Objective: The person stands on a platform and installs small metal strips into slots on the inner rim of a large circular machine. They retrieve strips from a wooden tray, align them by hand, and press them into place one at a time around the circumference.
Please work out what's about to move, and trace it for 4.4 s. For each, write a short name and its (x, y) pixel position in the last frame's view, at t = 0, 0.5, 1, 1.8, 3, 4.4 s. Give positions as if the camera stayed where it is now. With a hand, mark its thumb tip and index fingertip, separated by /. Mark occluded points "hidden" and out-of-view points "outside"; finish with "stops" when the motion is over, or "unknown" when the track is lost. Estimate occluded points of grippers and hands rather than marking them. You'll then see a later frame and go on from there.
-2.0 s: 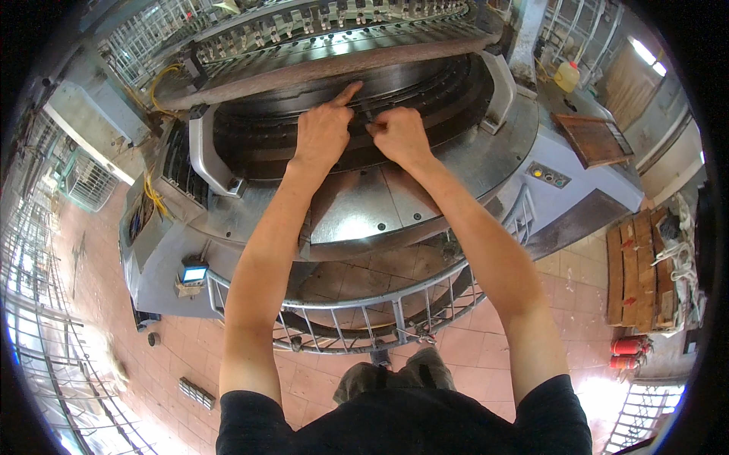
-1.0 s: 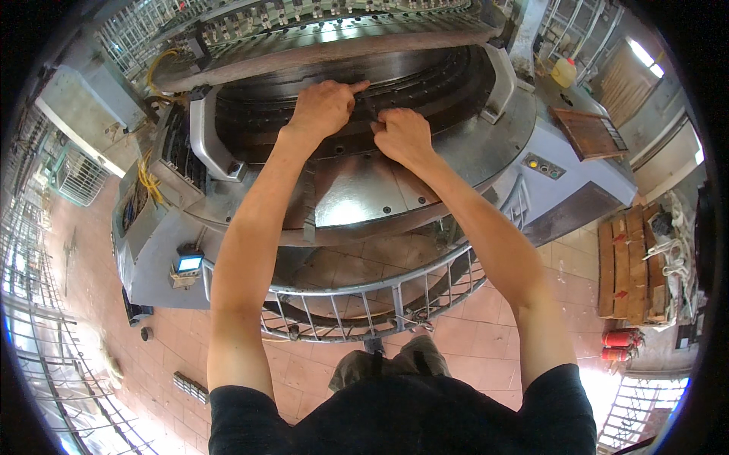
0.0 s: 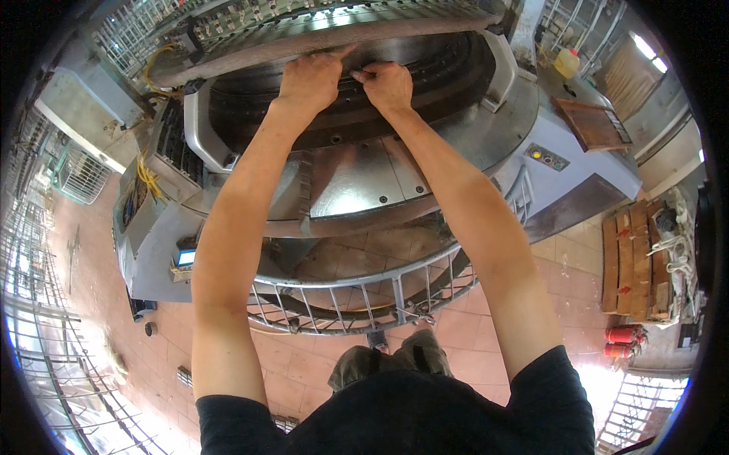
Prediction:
bundle of thin metal strips: (305, 196) (305, 196) (305, 191) (359, 123) (352, 105) hidden
left hand: (324, 79)/(358, 44) (326, 101)/(340, 87) (292, 208)/(284, 214) (363, 177)/(350, 175) (348, 88)/(347, 81) (349, 100)/(357, 94)
right hand: (352, 74)/(363, 75) (350, 77)/(372, 82) (351, 68)/(346, 69) (351, 160)/(353, 167) (385, 101)/(390, 110) (385, 98)/(388, 103)

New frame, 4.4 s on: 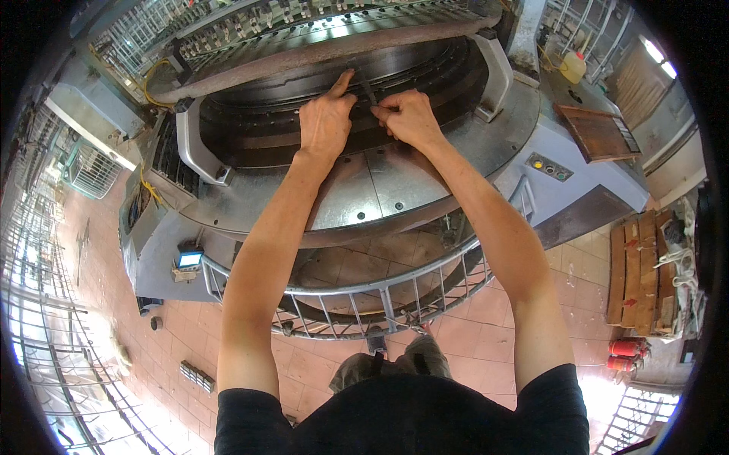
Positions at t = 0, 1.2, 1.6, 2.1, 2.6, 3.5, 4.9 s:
thin metal strip: (367, 89) (368, 91) (367, 90) (368, 90) (369, 91) (369, 108) hidden
left hand: (338, 111)/(347, 105) (339, 114)/(348, 105) (339, 113)/(347, 107) (340, 115)/(349, 107) (342, 112)/(349, 107) (330, 104)/(358, 82) (318, 90)/(353, 50)
right hand: (374, 108)/(379, 113) (374, 107)/(381, 114) (374, 107)/(382, 114) (375, 107)/(381, 112) (376, 108)/(382, 111) (371, 123)/(380, 127) (350, 85)/(368, 83)

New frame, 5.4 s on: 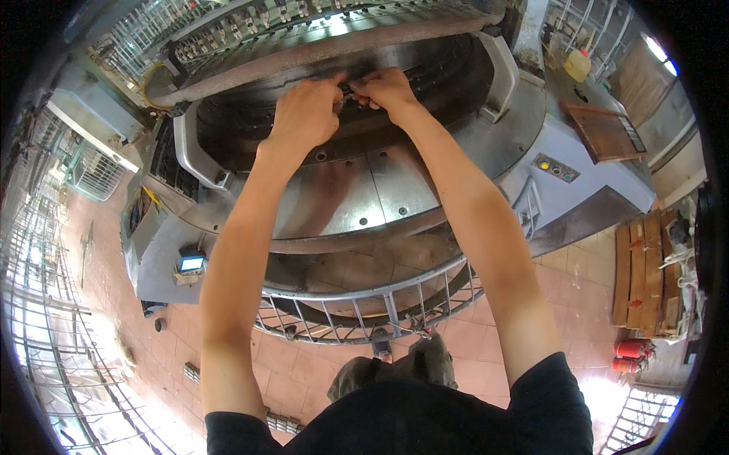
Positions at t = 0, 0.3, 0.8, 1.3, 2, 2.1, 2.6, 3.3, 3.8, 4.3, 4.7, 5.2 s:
bundle of thin metal strips: hidden (332, 123) (340, 96) (358, 104) hidden hidden hidden hidden hidden hidden hidden hidden
thin metal strip: hidden hidden hidden (370, 79) (375, 77) (375, 77) (375, 78) (375, 77) (377, 79) (379, 84) stops
left hand: (325, 110)/(339, 84) (340, 105)/(340, 100) (334, 84)/(330, 81) (352, 85)/(352, 82) (348, 100)/(358, 93) (347, 101)/(358, 94) (348, 102)/(358, 95) (353, 101)/(363, 97) (355, 101)/(365, 97) (357, 102)/(365, 99) (357, 106)/(367, 100) (354, 109)/(367, 103)
right hand: (348, 83)/(357, 91) (356, 78)/(348, 76) (356, 119)/(360, 119) (385, 111)/(386, 114) (390, 107)/(393, 110) (390, 106)/(393, 109) (390, 106)/(392, 106) stops

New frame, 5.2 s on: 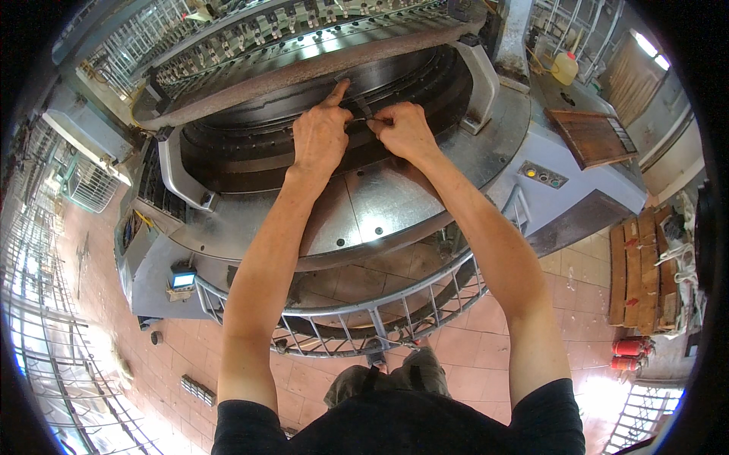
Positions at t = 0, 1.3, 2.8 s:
left hand: (334, 127)/(347, 120) (317, 125)/(329, 118) (316, 122)/(325, 115)
right hand: (372, 122)/(376, 119) (357, 129)/(365, 128) (336, 98)/(359, 97)

